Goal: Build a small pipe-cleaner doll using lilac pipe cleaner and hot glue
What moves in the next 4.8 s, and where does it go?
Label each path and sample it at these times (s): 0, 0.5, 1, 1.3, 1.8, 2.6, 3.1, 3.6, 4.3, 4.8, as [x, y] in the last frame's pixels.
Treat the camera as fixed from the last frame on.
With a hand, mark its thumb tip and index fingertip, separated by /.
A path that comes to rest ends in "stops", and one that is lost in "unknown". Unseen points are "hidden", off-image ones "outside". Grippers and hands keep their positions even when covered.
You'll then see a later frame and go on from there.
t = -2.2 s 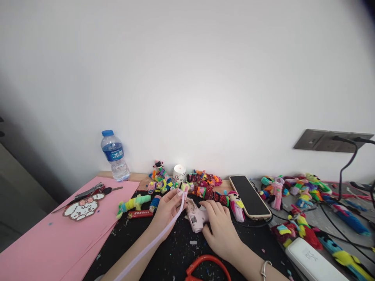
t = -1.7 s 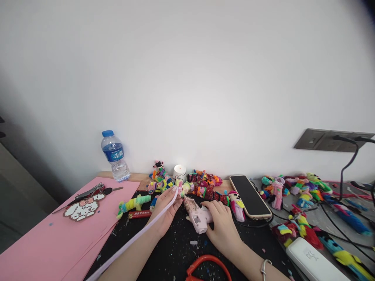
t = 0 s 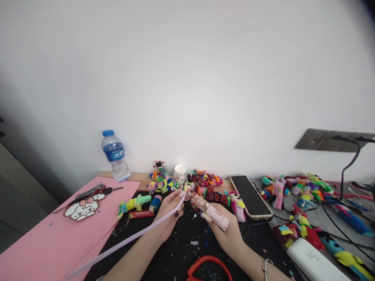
small pipe-cleaner doll with long lilac stem: [186, 190] [186, 190] [185, 190] [186, 190] [186, 191] [186, 191] [186, 192] [185, 191] [179, 187] [195, 202]
pale pink hot glue gun: [209, 212] [209, 212] [209, 212] [209, 211] [209, 211] [209, 210] [209, 210] [208, 209] [201, 209] [200, 218]
left hand: [185, 194]/[185, 194] [185, 194]/[185, 195] [185, 194]/[184, 194] [183, 194]/[183, 192] [182, 194]/[182, 191] [181, 192]/[183, 190] [185, 194]/[185, 190] [184, 193]/[183, 189] [180, 191]/[176, 185] [195, 209]/[195, 201]
right hand: [209, 216]/[205, 211] [208, 215]/[204, 213] [208, 216]/[204, 213] [209, 215]/[205, 214] [208, 214]/[205, 213] [208, 213]/[204, 212] [208, 214]/[205, 212] [208, 213]/[204, 212] [212, 217]/[205, 202] [209, 226]/[206, 206]

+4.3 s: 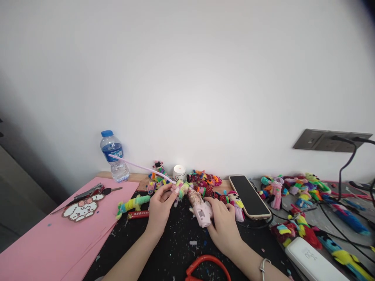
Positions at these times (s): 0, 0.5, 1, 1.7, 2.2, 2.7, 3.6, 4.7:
small pipe-cleaner doll with long lilac stem: [178, 187] [193, 202] [197, 209] [194, 206] stops
pale pink hot glue gun: [200, 209] [199, 218] stops
left hand: [178, 190]/[175, 184] [193, 208]/[193, 201] [195, 213]/[200, 207] [192, 208]/[194, 202] [192, 205]/[191, 199] [193, 207]/[192, 200] [193, 204]/[193, 200] [193, 205]/[195, 201]
right hand: [211, 217]/[204, 202] [208, 225]/[205, 205] [208, 226]/[198, 223] [209, 225]/[195, 218] [209, 220]/[202, 215] [209, 225]/[198, 219] [207, 220]/[202, 223] [206, 220]/[201, 223]

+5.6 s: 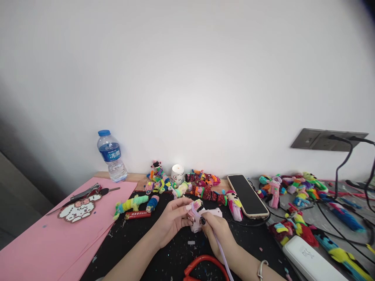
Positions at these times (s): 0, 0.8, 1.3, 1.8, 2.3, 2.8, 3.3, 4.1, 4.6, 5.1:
small pipe-cleaner doll with long lilac stem: [195, 208] [194, 208] [193, 208] [194, 211] [194, 215] stops
left hand: [191, 207]/[194, 203] [191, 207]/[194, 203] [190, 206]/[192, 202] [190, 208]/[192, 204] [190, 211]/[195, 208] [190, 213]/[194, 211] stops
right hand: [204, 221]/[200, 228] [204, 221]/[202, 230] [204, 221]/[202, 231] [203, 221]/[201, 231] [203, 223]/[202, 232] [203, 223]/[201, 234] [201, 225]/[197, 232] [200, 225]/[192, 228] stops

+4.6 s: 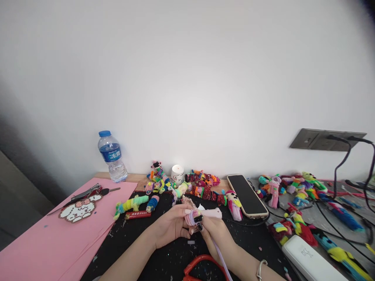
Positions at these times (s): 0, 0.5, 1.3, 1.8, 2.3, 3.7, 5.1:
left hand: [190, 211]/[196, 211] [191, 211]/[196, 212] [191, 210]/[196, 212] [191, 211]/[196, 212] [194, 215]/[197, 214] [194, 212]/[197, 211] [196, 217]/[197, 212]
right hand: [200, 224]/[192, 228] [200, 225]/[191, 226] [200, 224]/[190, 223] [200, 225]/[195, 231] [203, 231]/[193, 229] [203, 224]/[202, 234] [202, 225]/[199, 234]

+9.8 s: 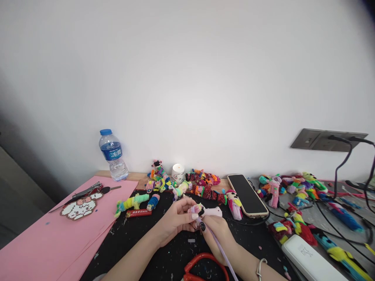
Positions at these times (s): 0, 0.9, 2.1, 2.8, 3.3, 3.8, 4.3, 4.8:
small pipe-cleaner doll with long lilac stem: [196, 212] [186, 196] [176, 187] [178, 190] [181, 189] stops
pale pink hot glue gun: [198, 216] [196, 216] [197, 209] [201, 208] [199, 214] [201, 212] stops
left hand: [199, 216]/[197, 208] [189, 198]/[186, 198] [175, 188]/[171, 186] [174, 188]/[174, 188] [177, 190]/[177, 190] stops
right hand: [202, 226]/[197, 232] [205, 229]/[198, 224] [208, 216]/[199, 204] [206, 215]/[200, 204] [201, 217]/[198, 206] [204, 215]/[199, 207] stops

